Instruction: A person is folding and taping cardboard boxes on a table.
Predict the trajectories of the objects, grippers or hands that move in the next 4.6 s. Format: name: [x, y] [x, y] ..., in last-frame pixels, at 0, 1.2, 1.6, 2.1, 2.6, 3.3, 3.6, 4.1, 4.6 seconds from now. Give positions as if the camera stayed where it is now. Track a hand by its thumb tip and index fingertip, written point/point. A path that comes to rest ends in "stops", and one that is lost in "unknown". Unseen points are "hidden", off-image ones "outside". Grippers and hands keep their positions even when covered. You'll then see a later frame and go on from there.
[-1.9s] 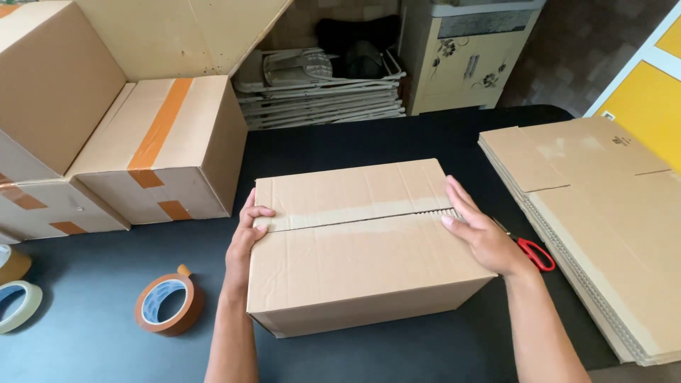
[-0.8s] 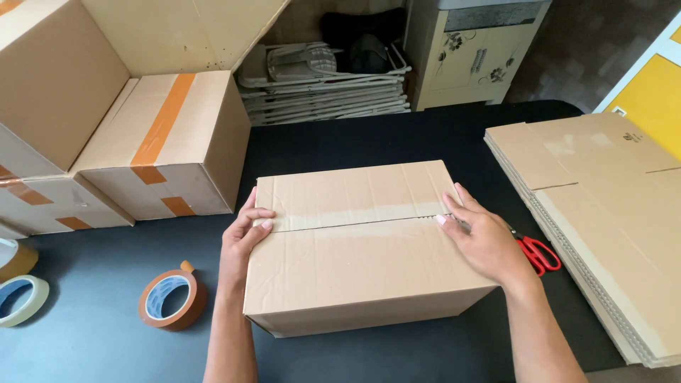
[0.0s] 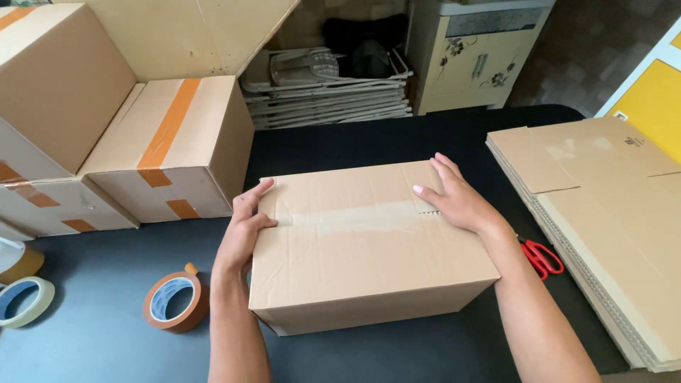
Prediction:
left hand: [273, 227]/[272, 181] [309, 207]/[286, 174] [309, 193]/[291, 170] [342, 173]/[321, 164] [351, 167]/[334, 165] [384, 197]/[358, 162] [392, 210]/[364, 165] [321, 202]/[307, 178] [279, 211]/[263, 189]
right hand: [418, 190]/[432, 165] [402, 199]/[424, 163] [401, 192]/[421, 166] [374, 171]/[386, 156] [375, 171]/[385, 159] [390, 181]/[394, 159] [431, 201]/[448, 173] [444, 201]/[454, 172] [432, 204]/[442, 174]

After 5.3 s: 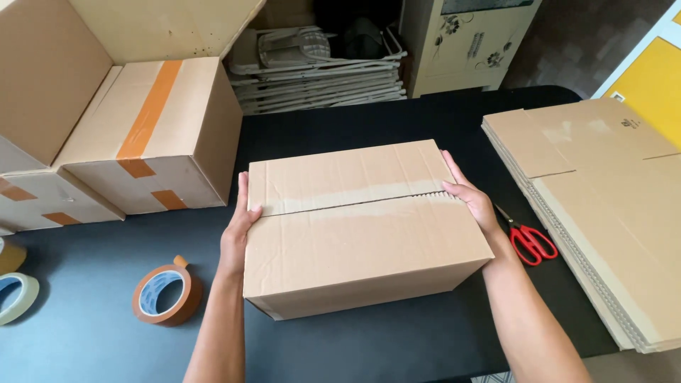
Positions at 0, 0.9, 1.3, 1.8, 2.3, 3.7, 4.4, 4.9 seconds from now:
left hand: [262, 213]/[243, 171] [257, 210]/[272, 202] [267, 214]/[269, 208] [268, 219]/[246, 171] [267, 220]/[247, 173] [265, 215]/[248, 185] [255, 226]/[242, 189] [258, 223]/[267, 215]
right hand: [443, 189]/[443, 152] [443, 185]/[430, 158] [444, 192]/[428, 172] [442, 194]/[441, 149] [440, 192]/[437, 154] [399, 215]/[396, 189] stops

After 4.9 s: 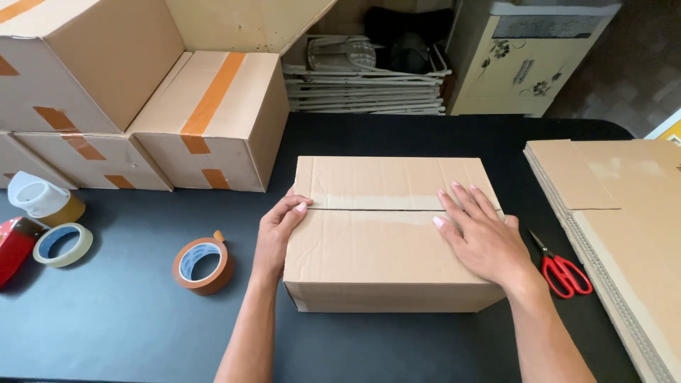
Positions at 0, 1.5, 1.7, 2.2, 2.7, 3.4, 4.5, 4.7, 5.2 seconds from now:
plain cardboard box: [394, 233] [399, 230] [400, 233] [401, 233] [403, 211] stops
orange packing tape roll: [203, 265] [247, 182] [306, 175] [326, 195] [331, 172] [334, 163] [339, 163] [337, 164] [329, 163]
left hand: [304, 207]/[312, 201] [246, 165]/[216, 131] [303, 155]/[279, 124] [336, 177]/[304, 139] [343, 147]/[303, 113] [317, 137]/[297, 124] [270, 170]/[258, 169] [276, 177]/[265, 177] [287, 189]/[278, 190]
right hand: [442, 221]/[438, 198] [435, 219]/[440, 192] [436, 220]/[440, 191] [437, 218]/[440, 189] [424, 191]/[433, 161] [350, 187]/[341, 141] [350, 169]/[338, 142] [346, 168]/[334, 143] [330, 166]/[322, 148]

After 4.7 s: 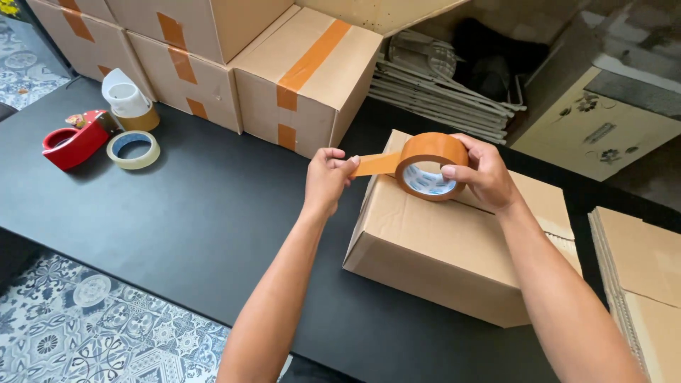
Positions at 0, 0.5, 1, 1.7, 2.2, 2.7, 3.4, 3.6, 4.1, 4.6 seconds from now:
left hand: [357, 158]/[344, 154] [362, 173]/[350, 170] [370, 186]/[356, 189] [394, 192]/[380, 175] [383, 165]/[415, 118] [420, 104]/[424, 109] [443, 117]/[440, 139] [440, 130]/[437, 140] [413, 68]/[418, 65] [468, 228]/[459, 191]
right hand: [441, 174]/[434, 146] [428, 168]/[422, 147] [427, 171]/[423, 151] [430, 171]/[425, 152] [435, 171]/[430, 147] [457, 151]/[436, 156] [460, 156]/[442, 155] [460, 150]/[442, 152] [459, 153]/[446, 157] [467, 153]/[451, 157]

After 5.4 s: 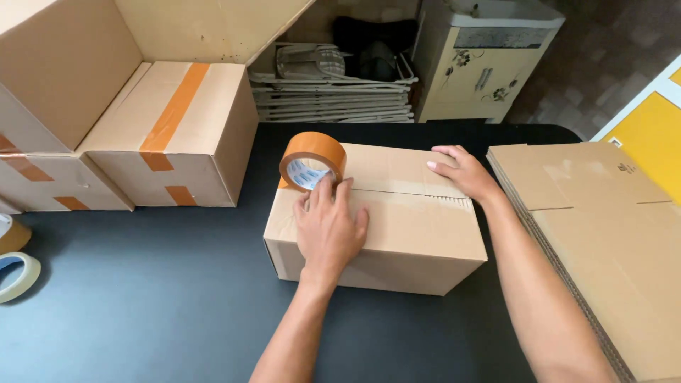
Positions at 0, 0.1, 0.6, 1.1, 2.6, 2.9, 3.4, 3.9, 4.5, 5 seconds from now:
plain cardboard box: [375, 216] [369, 213] [355, 202] [348, 204] [336, 203] [337, 203] [339, 202] [339, 203] [335, 198] [336, 197]
orange packing tape roll: [312, 162] [311, 151] [314, 119] [317, 118] [321, 133] [334, 148] [351, 170] [363, 194] [376, 212] [374, 209]
left hand: [363, 211]/[349, 184] [355, 199]/[345, 176] [333, 163]/[335, 149] [333, 159]/[327, 138] [330, 155]/[322, 139] [352, 161]/[343, 149] [373, 193]/[360, 178] [386, 214]/[375, 203] [395, 221]/[388, 217] [381, 233]/[385, 208]
right hand: [430, 167]/[431, 150] [431, 169]/[435, 151] [417, 213]/[429, 179] [391, 251]/[410, 202] [364, 253]/[390, 212] [366, 252]/[392, 212] [364, 248]/[391, 210] [367, 250]/[392, 212] [371, 246]/[390, 211] [374, 256]/[390, 216]

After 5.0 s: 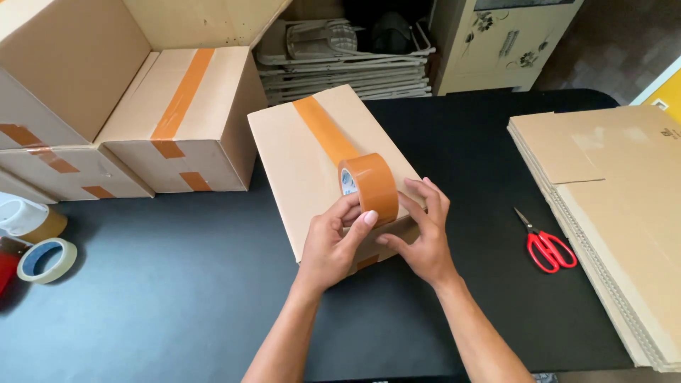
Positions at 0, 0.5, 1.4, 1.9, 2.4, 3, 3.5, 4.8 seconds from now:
orange packing tape roll: [368, 189] [368, 190] [369, 193] [374, 197] [376, 199] [381, 206] [389, 223] [383, 227]
left hand: [375, 214]/[380, 188] [373, 213]/[380, 188] [344, 246]/[325, 212] [346, 246]/[327, 216] [347, 246]/[327, 217] [346, 245]/[326, 216] [344, 244]/[324, 216] [343, 242]/[351, 228]
right hand: [374, 237]/[392, 196] [371, 234]/[381, 205] [385, 221]/[377, 209] [392, 225]/[386, 214] [392, 234]/[393, 220] [400, 241]/[399, 224] [400, 268]/[400, 228] [393, 266]/[388, 252]

